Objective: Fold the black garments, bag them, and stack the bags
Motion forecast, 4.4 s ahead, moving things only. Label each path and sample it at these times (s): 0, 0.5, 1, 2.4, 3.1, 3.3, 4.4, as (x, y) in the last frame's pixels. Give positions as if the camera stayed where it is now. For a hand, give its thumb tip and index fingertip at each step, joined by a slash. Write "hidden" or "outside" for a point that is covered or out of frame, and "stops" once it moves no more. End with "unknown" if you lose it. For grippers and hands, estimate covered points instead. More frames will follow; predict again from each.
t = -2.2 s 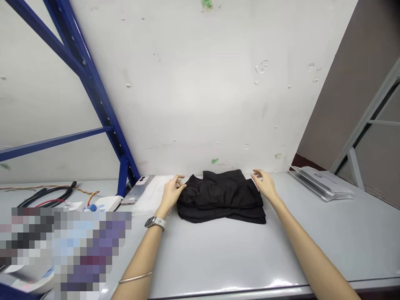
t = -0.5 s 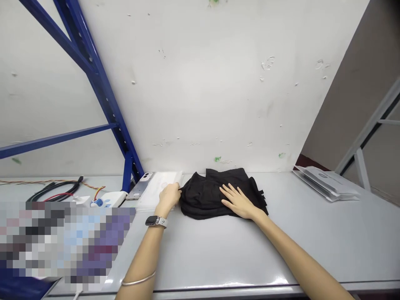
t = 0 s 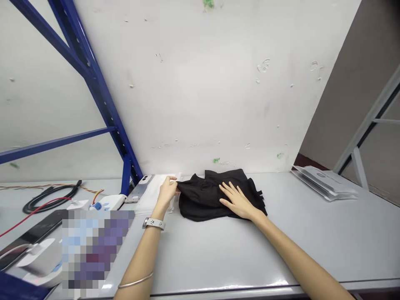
black garment: (217, 193) (227, 191) (223, 190) (226, 187) (222, 188) (217, 188) (219, 190)
frosted plastic bag with logo: (157, 192) (157, 192) (157, 192) (157, 192) (157, 192) (157, 192) (170, 190)
left hand: (176, 186)/(178, 180) (217, 173)/(220, 168) (208, 181)/(208, 185) (232, 191)/(234, 183) (237, 200)/(233, 186) (209, 184)/(210, 180) (186, 185)/(189, 187)
right hand: (221, 201)/(219, 187) (236, 181)/(230, 175) (235, 190)/(231, 181) (240, 179)/(242, 168) (230, 184)/(229, 173) (219, 186)/(220, 174) (214, 197)/(214, 186)

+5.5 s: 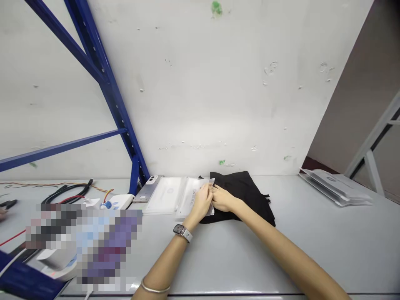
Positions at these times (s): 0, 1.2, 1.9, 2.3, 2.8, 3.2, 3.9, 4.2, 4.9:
black garment: (225, 193) (225, 196) (222, 195) (221, 196) (215, 189) (216, 189) (215, 192) (218, 191) (219, 191)
frosted plastic bag with logo: (196, 195) (202, 192) (202, 192) (203, 190) (210, 185) (213, 185) (215, 187) (218, 187) (219, 188)
left hand: (210, 190)/(214, 192) (212, 195)/(217, 194) (212, 193)/(216, 191) (213, 194)/(220, 187) (213, 193)/(216, 186) (212, 193)/(219, 186) (194, 202)/(197, 203) (202, 203)/(204, 205) (201, 200)/(199, 202)
right hand: (210, 200)/(203, 195) (213, 205)/(206, 203) (214, 205)/(208, 196) (211, 202)/(206, 202) (205, 190)/(203, 182) (210, 194)/(207, 192) (219, 201)/(215, 200) (208, 203)/(208, 207) (241, 189)/(240, 195)

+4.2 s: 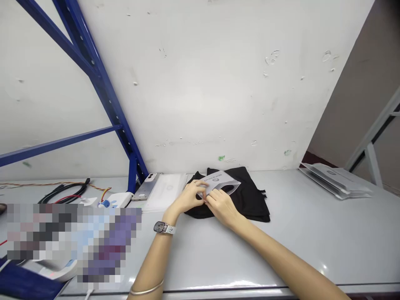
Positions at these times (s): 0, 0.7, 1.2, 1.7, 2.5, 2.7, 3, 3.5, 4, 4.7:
frosted plastic bag with logo: (217, 183) (218, 185) (220, 192) (218, 195) (264, 177) (270, 180) (279, 185) stops
left hand: (202, 200)/(204, 202) (200, 197)/(198, 199) (202, 182)/(208, 178) (214, 192)/(213, 184) (187, 185)/(187, 179) (179, 188)/(176, 182) (176, 191)/(177, 193) (190, 186)/(188, 188) (196, 211)/(200, 209) (186, 193)/(185, 196)
right hand: (208, 199)/(207, 204) (241, 185)/(240, 190) (231, 183)/(227, 178) (217, 194)/(217, 184) (274, 174)/(276, 176) unknown

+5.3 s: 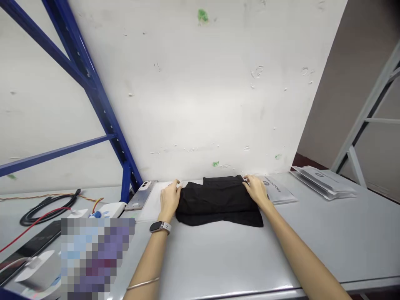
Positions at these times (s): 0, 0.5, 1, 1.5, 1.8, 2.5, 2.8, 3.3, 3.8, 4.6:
left hand: (180, 186)/(181, 184) (208, 204)/(208, 194) (183, 202)/(183, 195) (175, 203)/(169, 209) (177, 188)/(174, 193) (210, 184)/(209, 188) (211, 195)/(203, 203) (190, 189)/(189, 187) (215, 192)/(214, 186) (199, 190)/(199, 181)
right hand: (246, 181)/(243, 178) (221, 200)/(219, 190) unknown

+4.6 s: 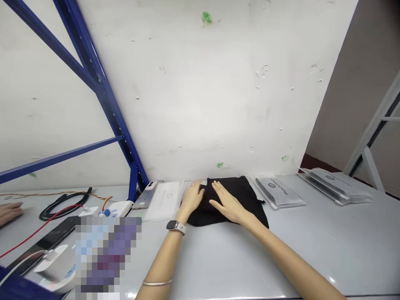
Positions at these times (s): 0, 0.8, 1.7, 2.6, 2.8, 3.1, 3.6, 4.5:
frosted plastic bag with logo: (164, 200) (172, 199) hidden (199, 199) (201, 197) (200, 196) (202, 193) (206, 187)
left hand: (202, 190)/(203, 182) (190, 194)/(192, 196) unknown
right hand: (210, 202)/(212, 185) (205, 206)/(206, 191) (210, 211)/(202, 199) (208, 209)/(201, 201) (210, 207)/(206, 194) (213, 209)/(206, 203) (206, 201)/(203, 193) unknown

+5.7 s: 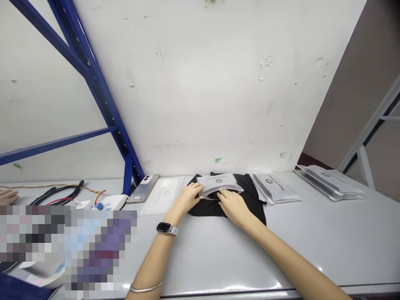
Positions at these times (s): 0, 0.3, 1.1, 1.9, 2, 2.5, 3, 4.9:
frosted plastic bag with logo: (219, 184) (217, 183) (217, 184) (216, 184) (217, 184) (217, 189) (216, 191) (278, 184)
left hand: (197, 197)/(201, 198) (197, 198)/(200, 201) (195, 197)/(198, 200) (195, 198)/(195, 201) (195, 198)/(195, 201) (190, 200)/(190, 201) (217, 187)/(217, 180) (203, 193)/(198, 185)
right hand: (220, 202)/(216, 195) (217, 202)/(214, 193) (214, 196)/(211, 189) (209, 197)/(207, 200) (216, 196)/(213, 198) (246, 197)/(246, 202) (218, 187)/(215, 180) (271, 178)/(271, 173)

